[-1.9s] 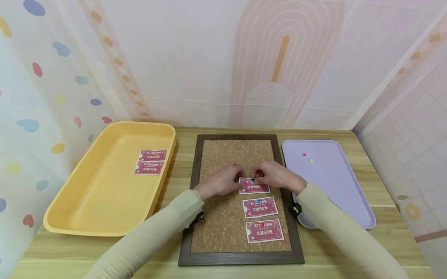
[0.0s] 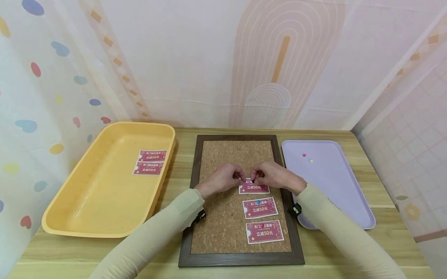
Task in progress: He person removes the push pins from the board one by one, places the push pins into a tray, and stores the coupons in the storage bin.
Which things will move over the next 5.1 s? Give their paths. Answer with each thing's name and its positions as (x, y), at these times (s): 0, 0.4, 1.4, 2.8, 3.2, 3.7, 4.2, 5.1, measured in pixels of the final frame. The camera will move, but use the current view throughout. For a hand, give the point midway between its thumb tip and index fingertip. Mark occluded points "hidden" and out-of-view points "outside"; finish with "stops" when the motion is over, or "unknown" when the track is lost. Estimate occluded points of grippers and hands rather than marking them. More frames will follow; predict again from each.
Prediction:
red coupon: (254, 186) (254, 186) (254, 186) (249, 181) (245, 178) (240, 174) (225, 168) (191, 163)
black push pin: (253, 181) (253, 181) (253, 181) (256, 173) (257, 171) (263, 167) (274, 165) (295, 164)
left hand: (233, 181) (232, 181) (233, 181) (229, 172) (226, 170) (219, 168) (202, 162) (166, 158)
right hand: (244, 181) (243, 181) (244, 181) (245, 172) (248, 170) (254, 166) (265, 165) (285, 164)

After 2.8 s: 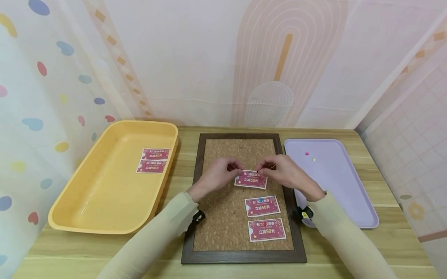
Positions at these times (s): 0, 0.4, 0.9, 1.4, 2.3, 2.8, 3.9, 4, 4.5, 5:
red coupon: (251, 179) (247, 176) (242, 173) (228, 166) (193, 161) (177, 159) (153, 160) (152, 161) (145, 164) (146, 173)
black push pin: (258, 171) (260, 169) (265, 166) (276, 164) (297, 162) (304, 161) (313, 160) (313, 160) (317, 161) (314, 165)
left hand: (232, 171) (228, 168) (222, 166) (204, 160) (169, 157) (152, 155) (130, 155) (129, 155) (123, 157) (126, 166)
right hand: (248, 171) (250, 168) (256, 165) (267, 163) (287, 162) (294, 161) (302, 160) (303, 160) (306, 161) (303, 165)

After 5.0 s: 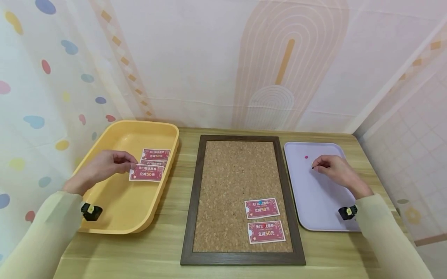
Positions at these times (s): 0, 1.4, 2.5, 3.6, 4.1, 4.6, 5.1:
left hand: (127, 165) (130, 172) (142, 153) (202, 183) (221, 196) (228, 197) (232, 200)
right hand: (302, 168) (300, 170) (300, 167) (274, 180) (266, 187) (259, 193) (253, 197)

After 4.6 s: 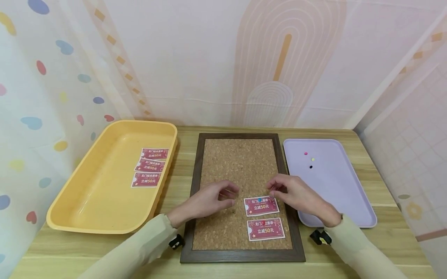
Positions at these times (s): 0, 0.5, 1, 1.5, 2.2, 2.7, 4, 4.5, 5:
left hand: (227, 196) (231, 198) (235, 201) (236, 203) (237, 204) (241, 202) stops
right hand: (258, 190) (252, 195) (251, 197) stops

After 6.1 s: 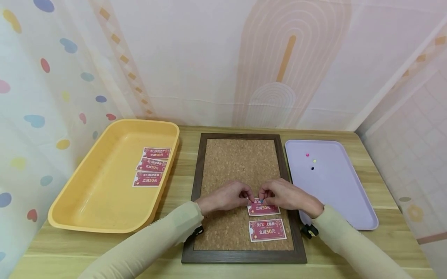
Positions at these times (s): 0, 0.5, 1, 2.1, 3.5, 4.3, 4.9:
red coupon: (263, 206) (262, 206) (264, 206) (254, 199) (204, 174) (167, 175) (146, 181)
blue push pin: (262, 201) (261, 201) (264, 201) (273, 178) (306, 168) (315, 169) (317, 170)
left hand: (241, 202) (241, 201) (241, 202) (231, 189) (180, 165) (145, 167) (129, 171)
right hand: (251, 200) (252, 200) (254, 200) (265, 177) (296, 168) (305, 168) (306, 170)

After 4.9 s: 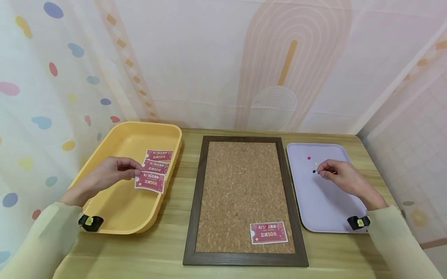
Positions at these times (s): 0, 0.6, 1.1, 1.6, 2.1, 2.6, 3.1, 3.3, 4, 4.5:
left hand: (132, 172) (132, 174) (133, 179) (133, 180) (133, 180) (130, 177) (132, 171) (137, 167) (171, 168) (203, 190)
right hand: (308, 172) (307, 176) (307, 179) (307, 179) (305, 179) (307, 178) (303, 175) (299, 175) (284, 185) (275, 195)

